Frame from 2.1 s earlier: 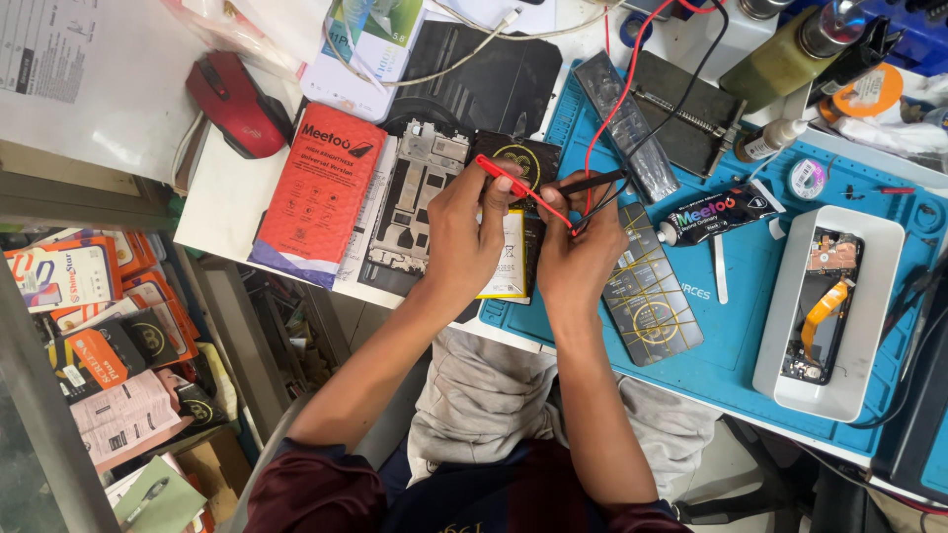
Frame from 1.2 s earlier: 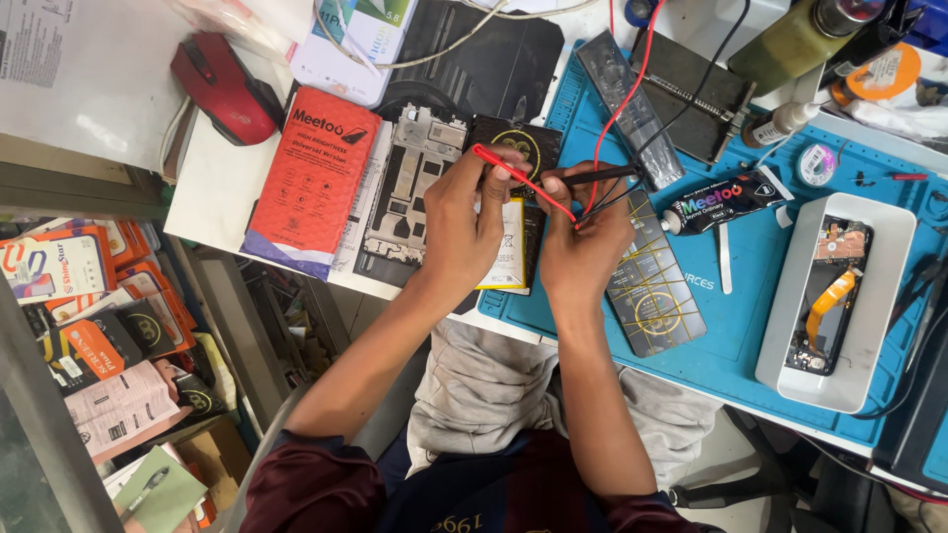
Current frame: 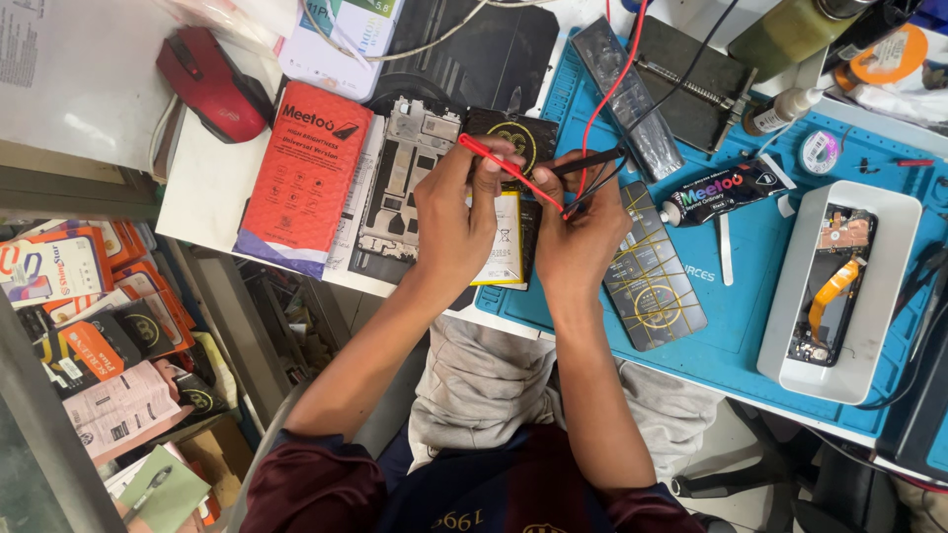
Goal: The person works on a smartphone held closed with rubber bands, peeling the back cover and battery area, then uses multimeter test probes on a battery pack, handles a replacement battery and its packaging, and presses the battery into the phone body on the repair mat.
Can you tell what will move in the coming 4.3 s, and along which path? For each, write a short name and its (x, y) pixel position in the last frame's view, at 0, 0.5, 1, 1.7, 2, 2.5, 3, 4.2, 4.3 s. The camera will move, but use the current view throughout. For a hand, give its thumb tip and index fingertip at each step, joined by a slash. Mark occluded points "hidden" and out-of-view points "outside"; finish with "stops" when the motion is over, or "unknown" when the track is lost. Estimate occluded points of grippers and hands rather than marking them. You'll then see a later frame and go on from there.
red multimeter probe: (489, 155) (517, 179) (499, 177) (601, 188) (591, 186) stops
black multimeter probe: (584, 163) (548, 148) (527, 139) (494, 126) (489, 138) stops
left hand: (497, 152)/(504, 147) (529, 184)/(539, 182) (527, 197)/(522, 157) (510, 162)/(518, 128) (509, 163)/(515, 139) (507, 166)/(515, 145) stops
right hand: (541, 166)/(557, 167) (539, 175)/(542, 160) (518, 205)/(518, 185) (566, 183)/(572, 172) (558, 184)/(561, 174) stops

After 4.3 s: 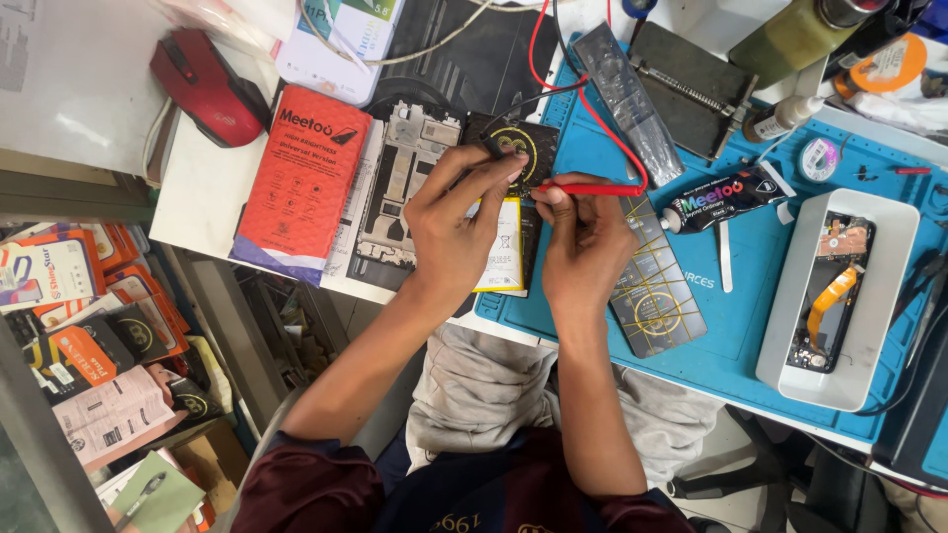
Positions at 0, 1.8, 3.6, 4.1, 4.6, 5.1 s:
right hand: (554, 187)/(557, 181) (602, 319)/(649, 267) (727, 349)/(763, 310) (723, 340)/(761, 301) (800, 363)/(842, 338) (676, 326)/(703, 297)

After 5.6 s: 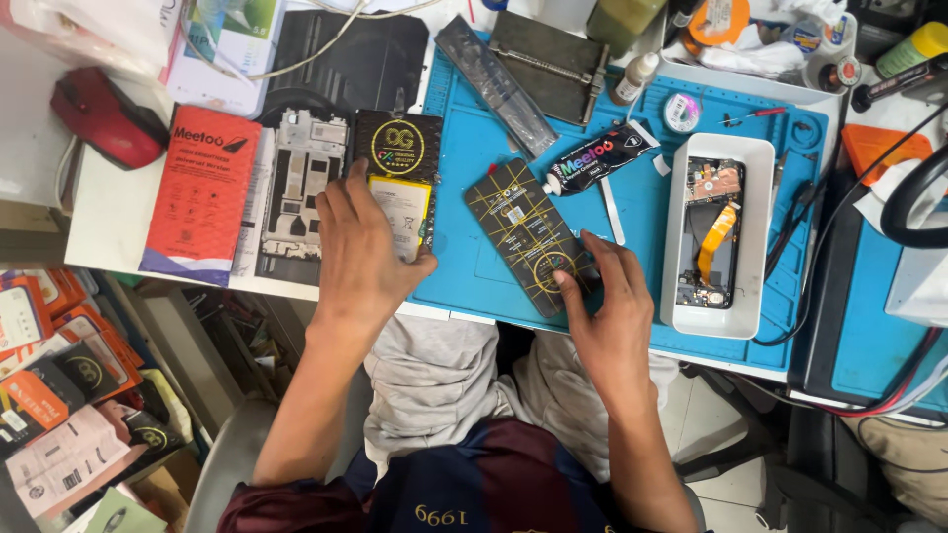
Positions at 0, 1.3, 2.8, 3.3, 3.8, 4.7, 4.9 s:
yellow-edged phone battery: (400, 218) (466, 176) (386, 176) stops
smartphone wrapped in rubber bands: (532, 237) (542, 262) (543, 263) (543, 265) (557, 269) (548, 248) (543, 254)
left hand: (426, 256)/(356, 159) (437, 208)/(466, 188) (516, 283)/(503, 203) (511, 307)/(532, 215) (527, 313)/(531, 234) (488, 195)/(592, 213) (492, 202)/(590, 223)
right hand: (561, 271)/(585, 233) (592, 309)/(586, 294) outside (717, 201)/(716, 181) (710, 209)/(709, 175) (711, 228)/(726, 165) (703, 224)/(726, 161)

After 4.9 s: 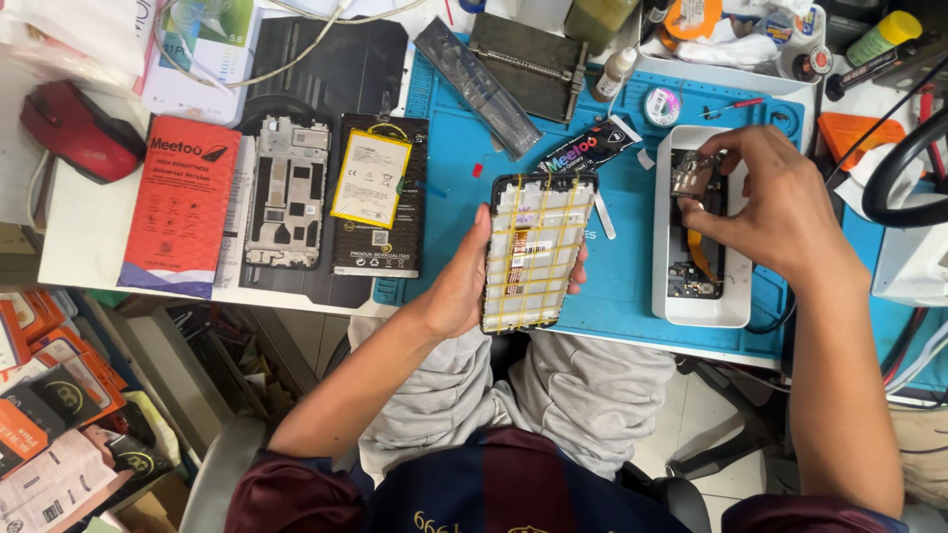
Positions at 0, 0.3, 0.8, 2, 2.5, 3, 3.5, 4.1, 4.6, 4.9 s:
smartphone wrapped in rubber bands: (533, 250) (529, 240) (550, 238) (633, 121) (543, 124) (563, 140) (569, 135) (589, 128) stops
left hand: (479, 199)/(578, 217) (469, 183)/(578, 199) (537, 189)/(567, 218) (506, 56)/(665, 59) (443, 74)/(597, 101) (465, 84)/(601, 120) (472, 89)/(608, 126) (472, 92)/(618, 116) (468, 93)/(595, 86) (477, 93)/(606, 102)
right hand: (690, 214)/(709, 151) (679, 205)/(709, 158) (681, 200)/(719, 177) (694, 268)/(704, 237) (564, 296)/(635, 240) (578, 303)/(616, 281) (562, 289)/(611, 287) (587, 315)/(614, 310) (576, 326)/(606, 313) (560, 319)/(594, 300)

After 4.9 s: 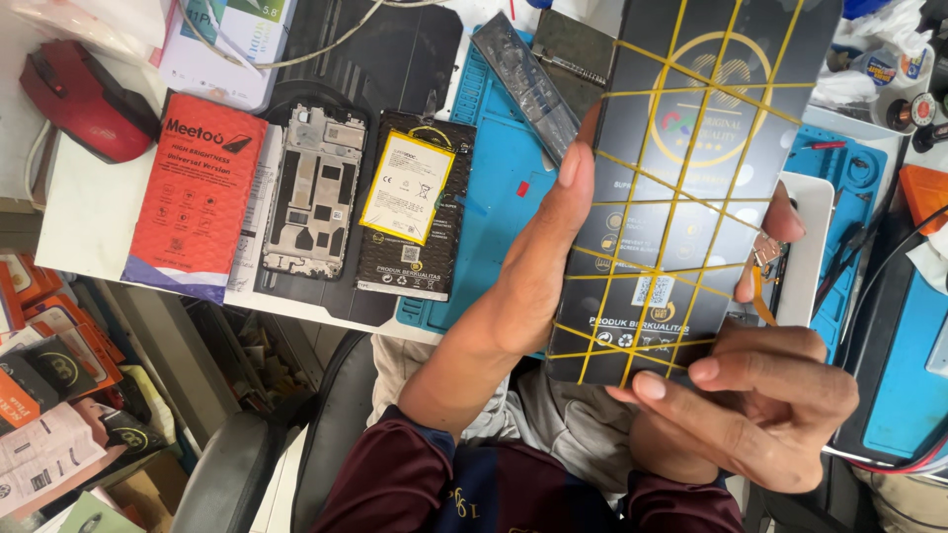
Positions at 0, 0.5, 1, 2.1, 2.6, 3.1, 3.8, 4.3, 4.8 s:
smartphone wrapped in rubber bands: (684, 181) (683, 175) (683, 171) (647, 175) (626, 192) (644, 189) (677, 220) (682, 232) (812, 370)
left hand: (563, 139)/(709, 163) (568, 145)/(712, 156) (563, 141)/(724, 167) (512, 138)/(722, 176) (499, 189)/(717, 196) (506, 244)/(616, 200) (561, 249)/(683, 67) (559, 265)/(689, 69) (661, 350)/(799, 174)
right hand: (604, 379)/(654, 377) (621, 362)/(660, 378) (617, 353)/(654, 370) (740, 393)/(719, 367) (703, 386)/(690, 344) (691, 327)/(676, 299) (659, 317)/(654, 284) (648, 312)/(650, 288) outside

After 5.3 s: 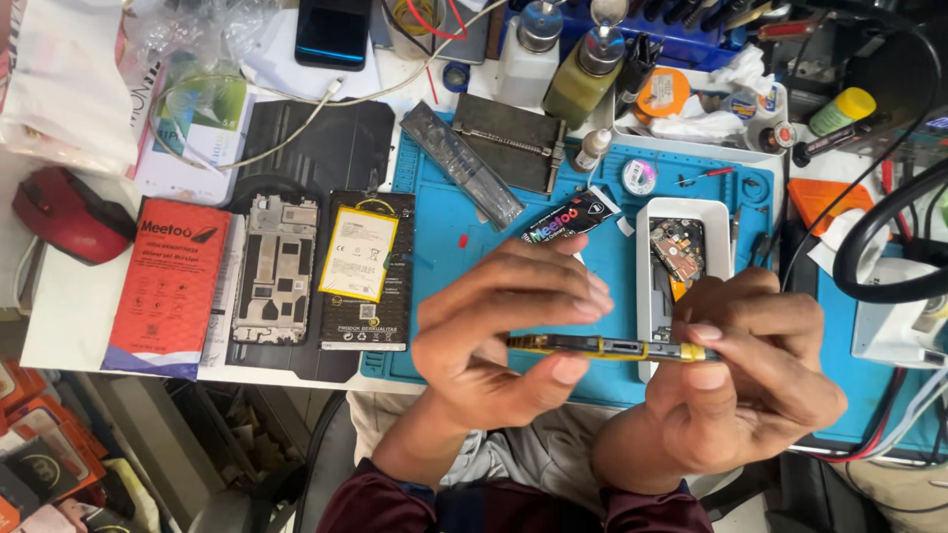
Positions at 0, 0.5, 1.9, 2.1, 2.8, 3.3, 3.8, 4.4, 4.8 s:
smartphone wrapped in rubber bands: (610, 348) (625, 351) (623, 363) (621, 365) (612, 362) (606, 359) (603, 360) (649, 369) (648, 367)
left hand: (581, 358)/(581, 306) (595, 359)/(594, 326) (611, 371)/(591, 337) (612, 372)/(594, 337) (599, 366)/(583, 332) (593, 362)/(577, 328) (591, 361)/(576, 326) (612, 373)/(621, 339) (617, 368)/(619, 339)
right hand: (700, 367)/(707, 326) (702, 365)/(703, 337) (683, 390)/(672, 355) (665, 387)/(668, 359) (677, 388)/(659, 352) (671, 381)/(653, 354) (678, 393)/(654, 357) (732, 386)/(702, 365) (734, 383)/(711, 360)

